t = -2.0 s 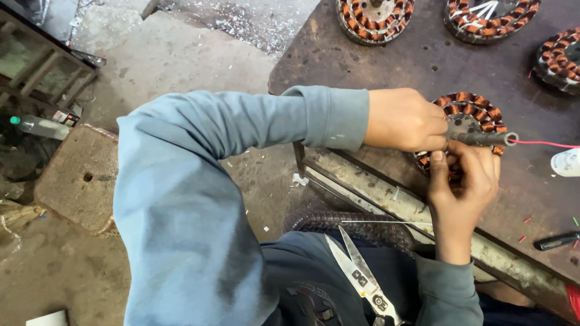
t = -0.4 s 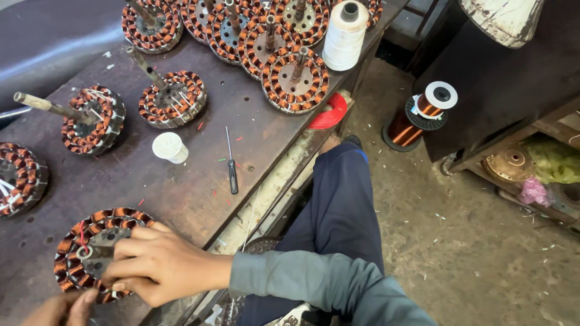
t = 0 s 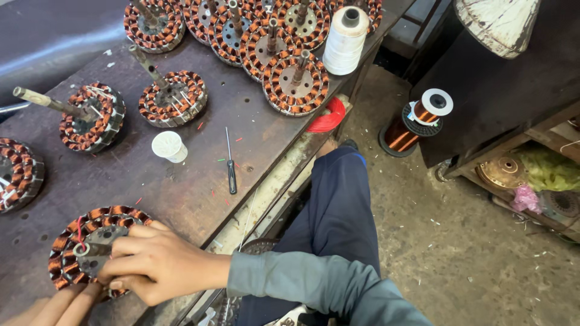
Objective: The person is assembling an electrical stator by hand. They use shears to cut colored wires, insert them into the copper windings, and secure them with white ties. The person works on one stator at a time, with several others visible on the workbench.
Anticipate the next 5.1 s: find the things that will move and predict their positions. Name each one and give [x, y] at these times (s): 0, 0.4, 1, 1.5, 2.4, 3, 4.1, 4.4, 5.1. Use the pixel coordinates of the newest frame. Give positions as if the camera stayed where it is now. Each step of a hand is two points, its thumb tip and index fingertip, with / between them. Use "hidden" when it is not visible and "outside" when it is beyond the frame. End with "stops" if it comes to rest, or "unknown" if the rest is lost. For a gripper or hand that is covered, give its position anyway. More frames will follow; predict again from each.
copper-wound stator with metal shaft: [101, 253] [97, 250] [100, 257] [100, 252] [80, 260] [93, 252] [96, 255] [103, 249] [85, 254]
left hand: [79, 306]/[96, 280] [106, 290]/[98, 292] [98, 301]/[92, 286] [101, 300]/[99, 296] [66, 325]/[64, 300] [94, 284]/[96, 290] [109, 296]/[105, 285] [119, 282]/[113, 272] [102, 305]/[93, 289]
right hand: [119, 287]/[114, 283] [119, 286]/[107, 287] [116, 291]/[108, 289] [120, 287]/[109, 287] [108, 284]/[103, 279] [109, 288]/[106, 283] [126, 272]/[126, 265] [133, 268]/[133, 261] [120, 279]/[120, 271]

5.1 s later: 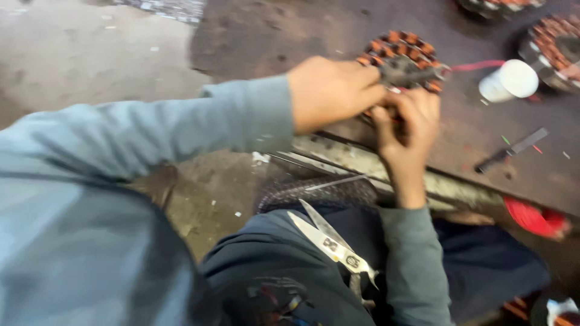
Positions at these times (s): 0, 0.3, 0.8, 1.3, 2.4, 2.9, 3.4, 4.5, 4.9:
copper-wound stator with metal shaft: [399, 72] [399, 78] [397, 79] [394, 82] [399, 82] [404, 84] [405, 84] [410, 87] [413, 86]
long red wire: [475, 65] [475, 65] [475, 65] [458, 73] [458, 77] [481, 92] [484, 93] [499, 87] [526, 83]
left hand: [352, 108]/[366, 95] [359, 109]/[375, 98] [371, 53]/[371, 60] [372, 84]/[380, 50] [372, 87]/[375, 73] [378, 84]/[391, 75] [389, 76]/[405, 66] [399, 80]/[422, 54] [408, 84]/[424, 57]
right hand: [374, 111]/[382, 108] [375, 111]/[384, 106] [399, 92]/[414, 88] [436, 57]/[449, 78] [481, 41]/[489, 85] [533, 69]/[521, 109] [530, 66]/[520, 111] [564, 69]/[548, 104] outside/[579, 95]

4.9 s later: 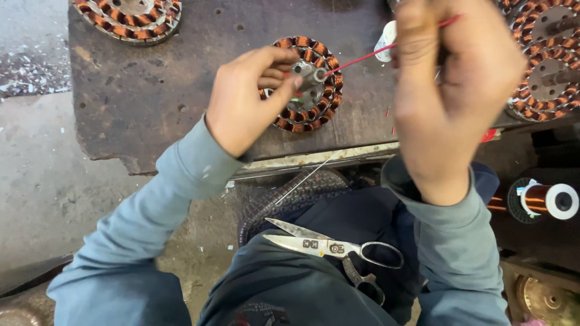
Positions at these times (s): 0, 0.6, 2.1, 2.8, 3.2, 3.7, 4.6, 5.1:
long red wire: [373, 53] [401, 31] [336, 72] [319, 116] [320, 118] [325, 113] [322, 89] [329, 53]
left hand: [295, 84]/[295, 55] [302, 109]/[280, 78] [285, 102]/[283, 70] [279, 91]/[287, 66] [286, 95]/[282, 74] [284, 98]/[288, 71] [287, 98]/[283, 85] [309, 80]/[309, 52]
right hand: [416, 12]/[412, 52] [492, 1]/[472, 35] [306, 66]/[322, 63] [306, 65]/[325, 70] [309, 64]/[332, 70] [310, 55]/[326, 79] [313, 35]/[323, 69] [351, 63]/[350, 47]

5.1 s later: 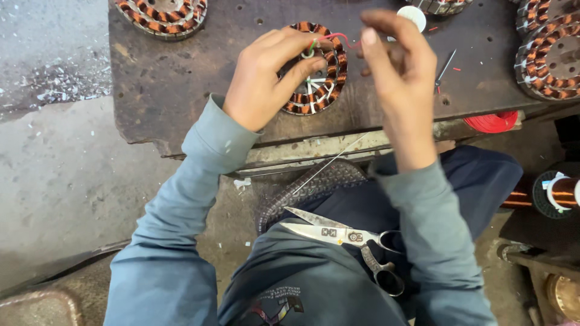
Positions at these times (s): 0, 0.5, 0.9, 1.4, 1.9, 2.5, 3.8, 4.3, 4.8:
copper-wound stator with metal shaft: [305, 69] [309, 68] [305, 64] [303, 61] [299, 62] [298, 64] [293, 71] [292, 77] [300, 73]
long red wire: [339, 37] [327, 26] [329, 44] [325, 43] [321, 40] [343, 16] [291, 30] [276, 28] [295, 27]
left hand: [320, 63]/[321, 36] [305, 60]/[314, 42] [313, 58]/[314, 46] [315, 55]/[312, 44] [311, 55]/[308, 43] [306, 66]/[294, 53] [282, 86]/[280, 67] [291, 88]/[277, 73] [287, 90]/[284, 79]
right hand: [360, 45]/[360, 31] [306, 89]/[322, 74] [309, 85]/[319, 74] [311, 87]/[315, 73] [305, 87]/[315, 76] [315, 58]/[324, 30] [305, 20]/[302, 34] [292, 30]/[294, 41] [321, 36]/[322, 24]

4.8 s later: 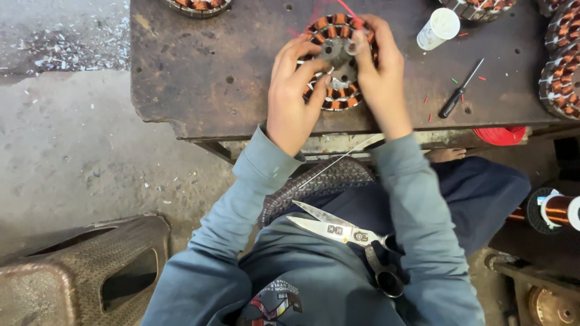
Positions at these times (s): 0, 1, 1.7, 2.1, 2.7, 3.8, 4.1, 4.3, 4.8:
copper-wound stator with metal shaft: [337, 62] [344, 59] [341, 57] [342, 56] [340, 61] [342, 66] [340, 56] [334, 62] [324, 70]
long red wire: [348, 11] [362, 15] [362, 15] [362, 15] [362, 15] [362, 15] [366, 19] [369, 21] [375, 27]
left hand: [323, 77]/[322, 65] [325, 67]/[332, 52] [318, 57]/[325, 43] [329, 60]/[330, 46] [325, 67]/[322, 59] [333, 76]/[331, 57] [321, 74]/[316, 67] [320, 66]/[315, 57] [333, 63]/[339, 50]
right hand: [364, 24]/[365, 13] [367, 34]/[366, 19] [367, 33]/[366, 19] [367, 32]/[367, 20] [365, 35]/[365, 20] [362, 45]/[368, 28] [368, 39]/[375, 21] [366, 42]/[372, 24] [417, 33]/[424, 11]

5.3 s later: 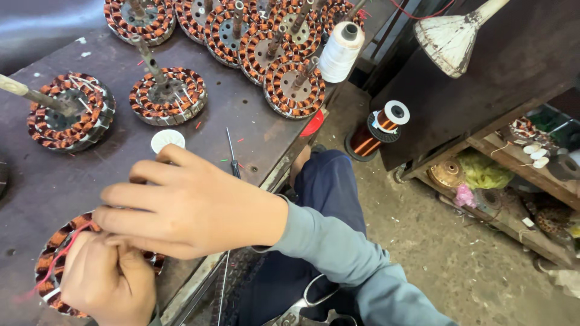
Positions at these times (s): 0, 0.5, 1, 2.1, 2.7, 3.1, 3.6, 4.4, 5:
copper-wound stator with metal shaft: [95, 264] [83, 260] [67, 263] [70, 253] [88, 251] [96, 254] [116, 255] [110, 274] [122, 272]
long red wire: [60, 255] [121, 239] [118, 223] [25, 221] [53, 208] [71, 204] [82, 204] [74, 220] [81, 238]
left hand: [127, 232]/[120, 233] [122, 235]/[124, 218] [126, 238]/[124, 218] [127, 226]/[98, 233] [129, 245]/[104, 236] [120, 237]/[105, 229] [120, 228]/[115, 220] [111, 238]/[103, 228] [75, 253]/[77, 239]
right hand: [120, 246]/[86, 223] [150, 245]/[139, 231] [146, 204]/[172, 220] [107, 230]/[91, 214] [118, 242]/[97, 231] [129, 225]/[129, 215] [150, 204]/[146, 203] [131, 224]/[121, 211] [106, 248]/[105, 232]

